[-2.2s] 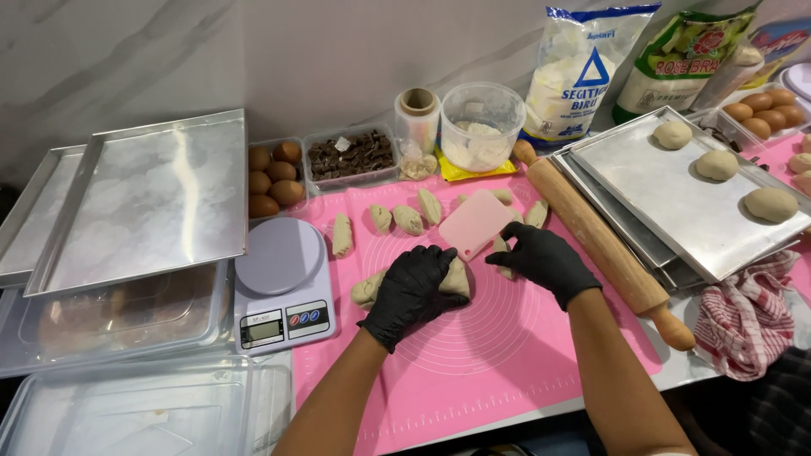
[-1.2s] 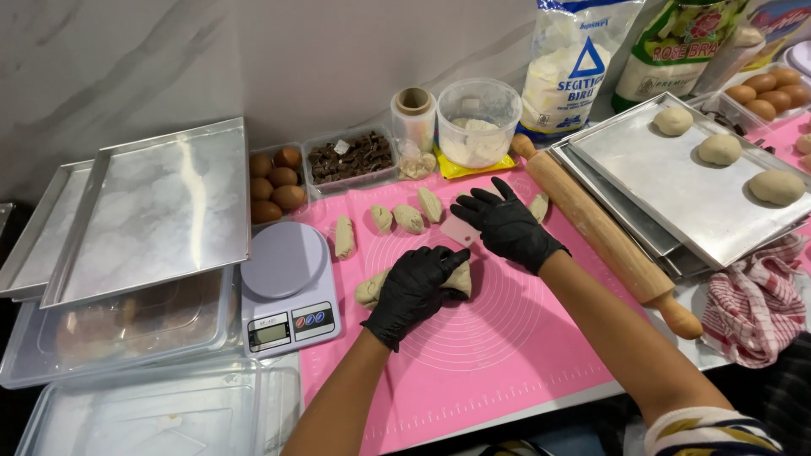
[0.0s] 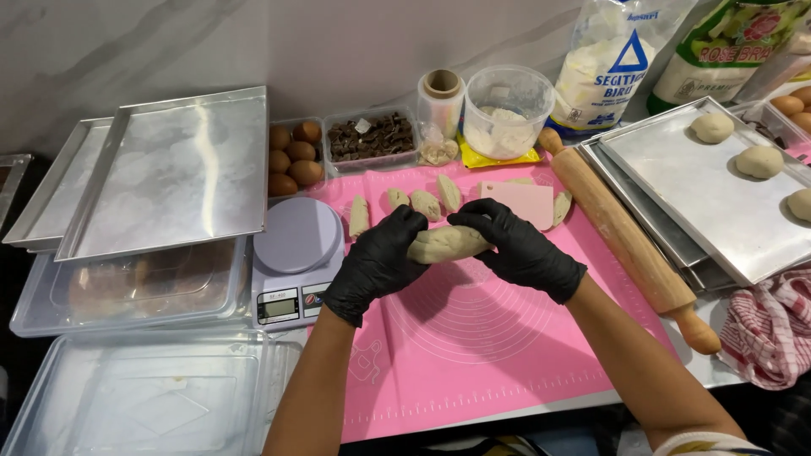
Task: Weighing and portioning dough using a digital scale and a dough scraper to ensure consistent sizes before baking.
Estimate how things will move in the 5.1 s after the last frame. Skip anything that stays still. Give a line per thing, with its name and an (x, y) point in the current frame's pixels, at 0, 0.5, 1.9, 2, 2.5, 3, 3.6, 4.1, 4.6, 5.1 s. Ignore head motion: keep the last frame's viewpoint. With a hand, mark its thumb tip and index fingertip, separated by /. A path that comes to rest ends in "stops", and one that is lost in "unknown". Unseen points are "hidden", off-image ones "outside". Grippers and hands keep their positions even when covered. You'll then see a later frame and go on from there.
large log of dough: (444, 244) (454, 263) (455, 278) (456, 276) (460, 260) (461, 274) (465, 267) (466, 273) (464, 273) (461, 267)
small piece of dough: hidden (564, 261) (564, 261) (564, 261) (564, 261) (564, 261) (564, 261) (569, 246) (574, 234) hidden
left hand: (431, 274)/(426, 232) (466, 273)/(446, 245) (457, 309)/(448, 267) (455, 312)/(441, 266) (433, 288)/(446, 232) (448, 301)/(444, 256) (466, 300)/(456, 242) (455, 306)/(453, 255) (459, 297)/(465, 250) (469, 293)/(473, 240)
right hand: (468, 254)/(453, 217) (465, 254)/(455, 232) (455, 277)/(449, 263) (459, 282)/(455, 258) (476, 293)/(466, 236) (474, 293)/(461, 251) (472, 295)/(457, 241) (515, 270)/(509, 226) (564, 249)/(567, 225) (506, 237)/(516, 183)

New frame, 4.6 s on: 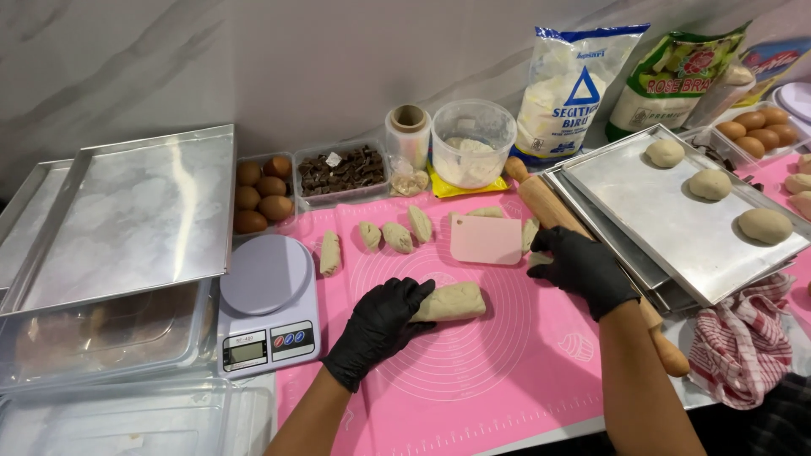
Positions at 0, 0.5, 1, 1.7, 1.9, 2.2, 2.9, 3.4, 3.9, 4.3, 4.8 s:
pink plastic dough scraper: (487, 239) (486, 238) (487, 237) (496, 244) (486, 256) (481, 254) (471, 253) (451, 250) (457, 251) (466, 251) (560, 192)
large log of dough: (435, 304) (432, 299) (432, 265) (430, 295) (430, 293) (429, 290) (420, 293) (418, 294) (419, 296) (419, 296) (426, 294)
left hand: (432, 329)/(435, 281) (440, 325)/(441, 271) (440, 285)/(432, 243) (462, 305)/(460, 263) (468, 301)/(456, 258) (470, 295)/(465, 255) (466, 301)/(458, 259) (465, 304)/(455, 259) (462, 306)/(454, 260) (456, 308)/(449, 262) (479, 292)/(483, 270)
right hand: (534, 274)/(536, 251) (476, 265)/(482, 212) (488, 248)/(497, 215) (495, 263)/(500, 226) (489, 284)/(490, 247) (486, 287)/(491, 241) (484, 279)/(493, 234) (466, 281)/(463, 238) (469, 273)/(475, 236) (473, 261)/(485, 226) (543, 188)/(574, 170)

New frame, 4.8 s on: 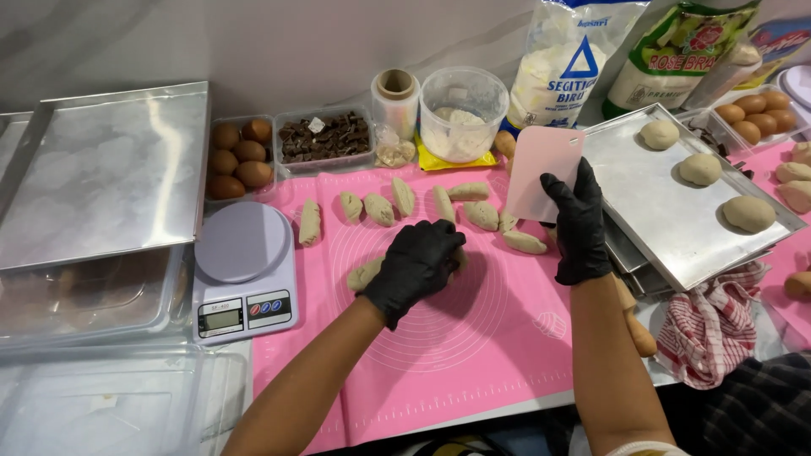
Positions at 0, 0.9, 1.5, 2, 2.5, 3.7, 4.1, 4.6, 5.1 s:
pink plastic dough scraper: (544, 174) (555, 170) (538, 177) (473, 205) (526, 179) (573, 164) (553, 169) (540, 174) (524, 182)
large log of dough: (395, 270) (395, 270) (395, 270) (395, 270) (395, 270) (379, 229) (418, 278) (419, 291) (423, 272)
small piece of dough: (456, 257) (367, 234) (365, 244) stops
left hand: (459, 270)/(464, 248) (362, 240)/(359, 228) (384, 257)/(352, 222) (377, 261)/(349, 217) (427, 249)/(412, 212) (414, 261)/(393, 180) (453, 270)/(451, 244) (449, 323)/(464, 269) (447, 300)/(442, 244)
right hand: (529, 168)/(563, 149) (542, 156)/(576, 142) (523, 167)/(553, 149) (465, 201)/(486, 182) (524, 175)/(544, 160) (575, 160)/(593, 151) (542, 161)/(574, 146) (524, 169)/(558, 150) (507, 183)/(543, 154)

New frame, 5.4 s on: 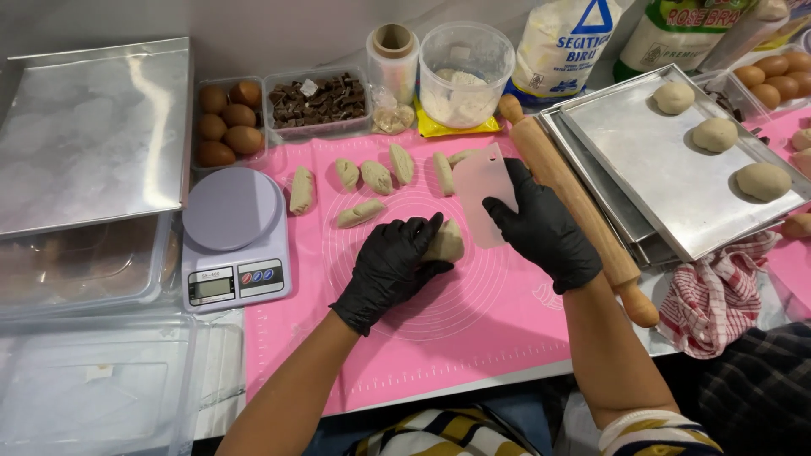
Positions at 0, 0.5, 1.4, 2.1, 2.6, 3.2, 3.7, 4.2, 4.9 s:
pink plastic dough scraper: (485, 195) (459, 223) (445, 228) (428, 223) (520, 176) (569, 149) (568, 149) (517, 177) (518, 177)
large log of dough: (421, 244) (416, 250) (403, 248) (393, 249) (414, 250) (408, 253) (408, 253) (418, 248) (424, 255)
small piece of dough: hidden hidden hidden hidden (472, 228) (501, 226) (420, 191) (415, 198) (415, 198)
left hand: (447, 269)/(444, 215) (443, 266)/(438, 221) (437, 271)/(432, 215) (438, 233)/(419, 229) (442, 250)/(430, 219) (474, 220)/(455, 206) (425, 206)/(417, 178) (432, 279)/(421, 227) (436, 246)/(425, 231)
right hand: (480, 207)/(503, 156) (458, 233)/(471, 177) (455, 260)/(461, 209) (434, 246)/(434, 207) (501, 172)/(523, 144) (568, 145)/(583, 122) (567, 147)/(582, 123) (505, 176)/(518, 151) (504, 179)/(533, 144)

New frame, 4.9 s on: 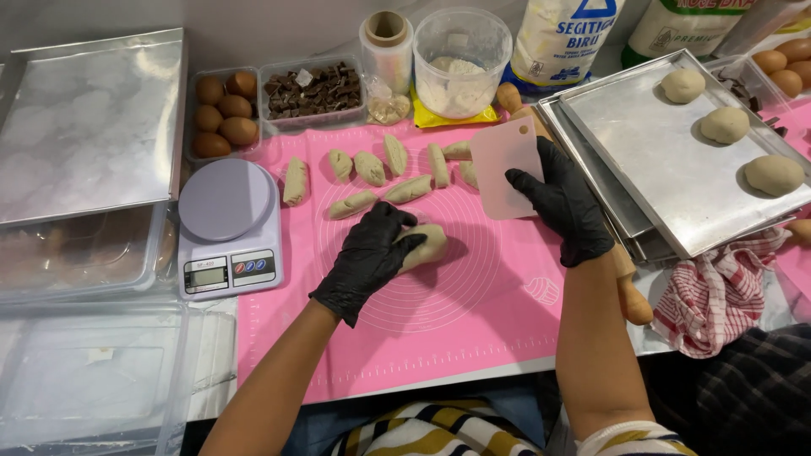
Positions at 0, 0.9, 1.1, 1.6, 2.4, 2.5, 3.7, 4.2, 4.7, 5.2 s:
pink plastic dough scraper: (507, 170) (431, 206) (437, 217) (428, 227) (428, 215) (431, 210) (449, 232) (435, 230) stops
large log of dough: (412, 247) (400, 247) (400, 247) (398, 250) (394, 253) (392, 252) (398, 251) (394, 250) (391, 248) (385, 253)
left hand: (425, 239)/(416, 223) (419, 267)/(410, 224) (420, 265)/(412, 220) (427, 268)/(420, 227) stops
right hand: (490, 172)/(524, 136) (438, 226)/(449, 182) (441, 229)/(453, 188) (438, 261)/(440, 213) (435, 233)/(446, 196) (441, 227)/(452, 188) (449, 241)/(475, 205) (438, 264)/(452, 220) (440, 257)/(437, 213) (432, 232)/(446, 199)

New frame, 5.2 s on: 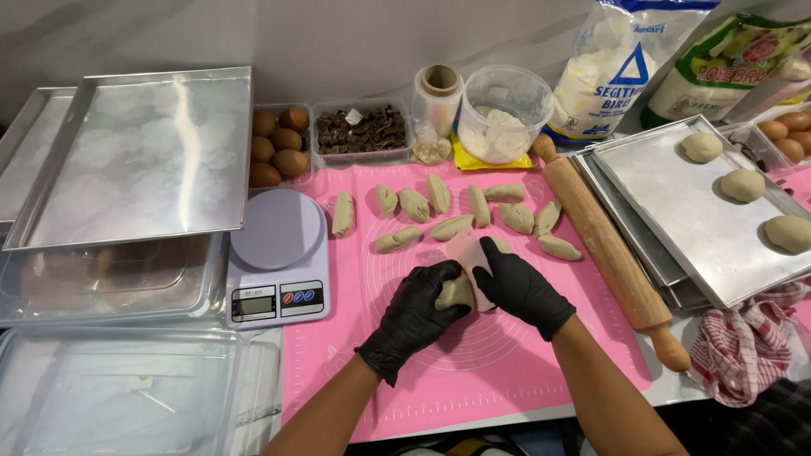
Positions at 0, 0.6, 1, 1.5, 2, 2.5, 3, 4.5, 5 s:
pink plastic dough scraper: (470, 265) (546, 206) (564, 200) (571, 200) (561, 200) (559, 201) (594, 193) (601, 190) (532, 216)
large log of dough: (447, 291) (472, 292) (463, 304) (463, 304) (463, 304) (451, 270) (473, 291) (463, 284) (460, 294)
small piece of dough: hidden (487, 284) (506, 283) (400, 248) (367, 251) stops
left hand: (472, 308)/(463, 269) (499, 314)/(470, 268) (512, 307)/(516, 266) (401, 242)/(389, 200) (449, 296)/(444, 246) (467, 279)/(435, 241) (487, 313)/(468, 249) (465, 305)/(464, 255) (464, 312)/(465, 270)
right hand: (473, 270)/(484, 238) (543, 199)/(551, 193) (560, 190)/(569, 186) (562, 191)/(574, 181) (561, 193)/(568, 184) (559, 193)/(566, 188) (586, 178)/(625, 173) (593, 182)/(636, 173) (519, 219)/(539, 194)

